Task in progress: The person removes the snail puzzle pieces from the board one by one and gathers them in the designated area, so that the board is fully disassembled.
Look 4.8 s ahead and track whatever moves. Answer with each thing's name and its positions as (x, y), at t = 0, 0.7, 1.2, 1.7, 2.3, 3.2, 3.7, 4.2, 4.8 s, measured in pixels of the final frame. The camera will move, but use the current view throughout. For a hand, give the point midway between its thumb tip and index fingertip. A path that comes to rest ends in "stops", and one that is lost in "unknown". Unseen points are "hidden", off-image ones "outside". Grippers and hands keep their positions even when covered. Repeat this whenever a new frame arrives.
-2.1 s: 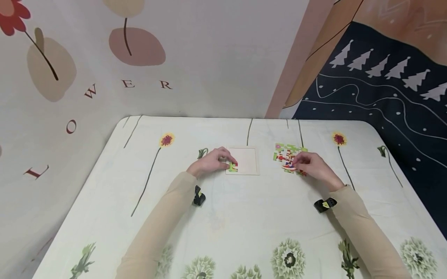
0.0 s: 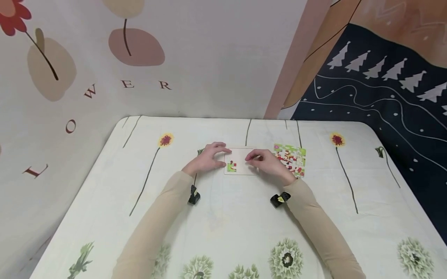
green corner puzzle piece: (232, 167) (232, 167) (232, 167) (232, 166) (240, 166) (252, 164) (261, 164) (269, 165) (276, 166)
right hand: (241, 162) (228, 161) (227, 162) (228, 162) (238, 160) (251, 157) (259, 157) (266, 160) (272, 161)

